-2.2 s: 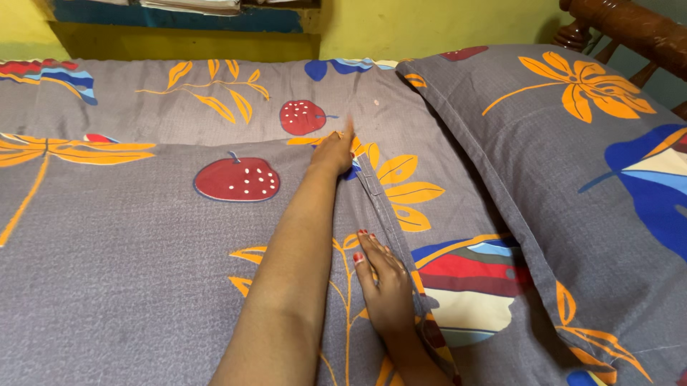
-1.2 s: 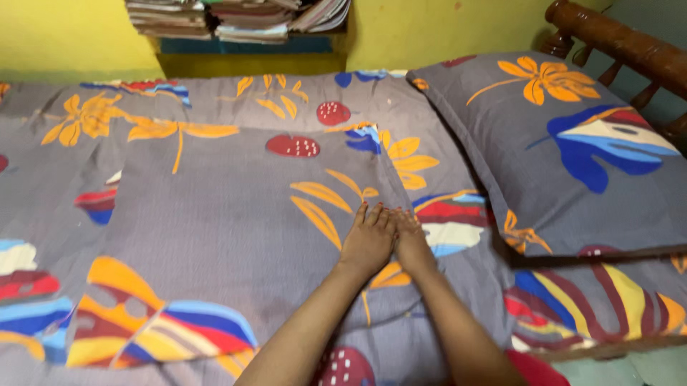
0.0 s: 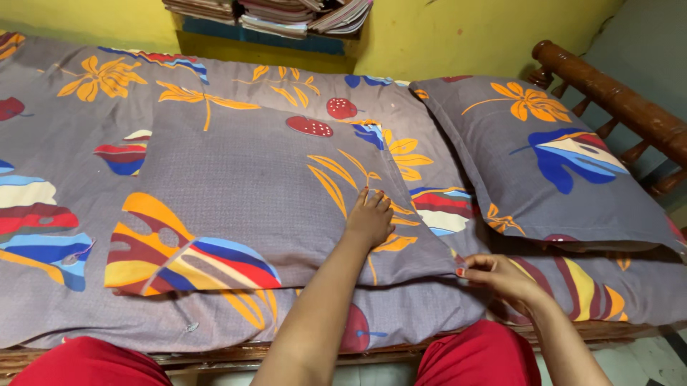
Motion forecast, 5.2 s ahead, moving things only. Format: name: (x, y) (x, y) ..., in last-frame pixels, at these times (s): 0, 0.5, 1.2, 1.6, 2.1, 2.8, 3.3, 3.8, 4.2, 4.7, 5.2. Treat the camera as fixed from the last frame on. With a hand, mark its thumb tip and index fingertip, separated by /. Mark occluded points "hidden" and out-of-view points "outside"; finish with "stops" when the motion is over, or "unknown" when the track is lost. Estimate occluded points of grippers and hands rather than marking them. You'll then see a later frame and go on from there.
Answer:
pillow in grey floral pillowcase: (268, 191) (275, 194) (272, 200) (271, 199) (270, 196) (270, 199) (262, 195) (258, 192) (250, 196) (246, 183) (244, 189)
left hand: (393, 228)/(389, 208) (396, 237)/(394, 213) (447, 316)/(427, 268) (434, 293)/(427, 275) (429, 266)/(423, 271) (411, 270)/(422, 267) (399, 224)/(393, 203) (398, 242)/(387, 194) (391, 210)/(381, 184) (370, 143)/(368, 137) (355, 125)/(349, 131)
right hand: (463, 274)/(464, 278) (448, 270)/(456, 285) (418, 228)/(427, 238) (403, 231)/(423, 229) (407, 224)/(417, 224) (391, 223)/(387, 206) (406, 243)/(399, 238) (410, 293)/(406, 283) (397, 296)/(398, 289) (379, 232)/(383, 252) (380, 233)/(382, 247)

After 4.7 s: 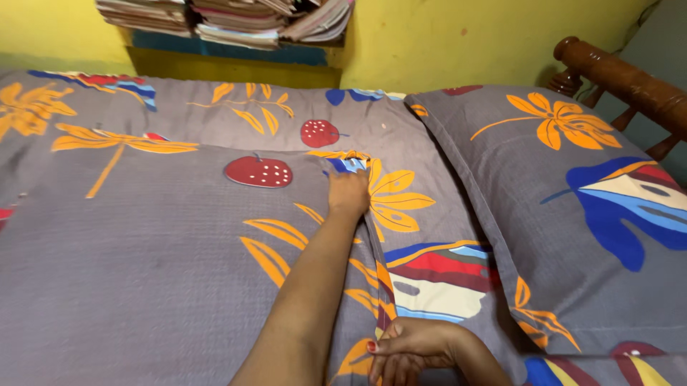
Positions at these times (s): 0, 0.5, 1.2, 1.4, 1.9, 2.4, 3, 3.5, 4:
pillow in grey floral pillowcase: (177, 268) (186, 261) (193, 263) (195, 261) (193, 254) stops
left hand: (362, 185)/(359, 175) (343, 155)/(337, 161) (340, 155)/(337, 159) (341, 157)/(339, 160) (342, 154)/(338, 159) (340, 155)/(339, 155) (345, 161)/(347, 152) (343, 151)/(338, 153) (338, 153)/(340, 155)
right hand: (372, 345)/(379, 378) (374, 332)/(378, 356) (351, 215)/(360, 199) (356, 225)/(362, 207) (365, 250)/(364, 227) (366, 255)/(363, 236) stops

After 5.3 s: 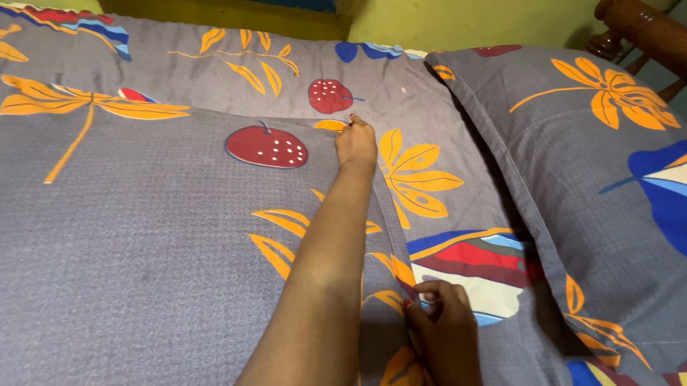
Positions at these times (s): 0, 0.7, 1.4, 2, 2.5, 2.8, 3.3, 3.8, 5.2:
pillow in grey floral pillowcase: (177, 249) (178, 252) (162, 257) (156, 260) (174, 267) (174, 270) (170, 274) (173, 308) (188, 288)
left hand: (365, 135)/(353, 115) (364, 134)/(358, 119) (339, 136)/(337, 132) (358, 149)/(357, 146) (401, 189)/(382, 153) (396, 182)/(380, 151) (390, 187)/(380, 179) (404, 281)/(387, 210) (382, 196)/(370, 186)
right hand: (411, 305)/(421, 288) (401, 322)/(419, 327) (373, 355)/(387, 358) outside (436, 298)/(430, 284) (415, 314)/(412, 298) (405, 333)/(405, 311) (409, 360)/(411, 328) (433, 302)/(425, 290)

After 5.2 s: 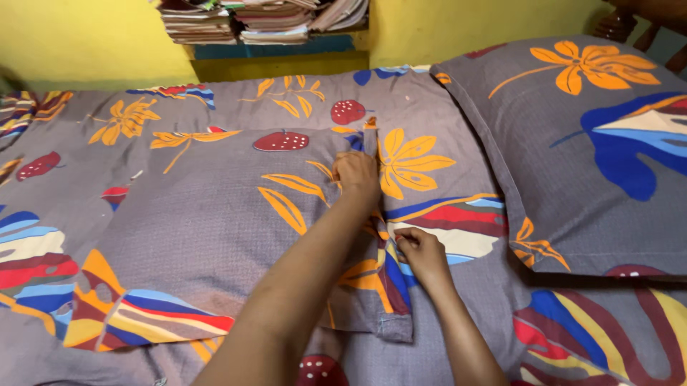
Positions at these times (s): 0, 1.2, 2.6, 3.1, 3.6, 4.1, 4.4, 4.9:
pillow in grey floral pillowcase: (236, 231) (99, 151) (47, 209) (171, 143) (244, 126) (250, 124) (253, 129) (246, 127)
left hand: (360, 170)/(352, 165) outside/(10, 14) outside outside outside (71, 117)/(64, 114) (43, 120)/(65, 122) outside
right hand: (400, 239)/(397, 233) (350, 196)/(360, 182) (197, 98)/(183, 28) (233, 1)/outside (295, 33)/outside (317, 26)/outside (322, 21)/outside (326, 24)/outside

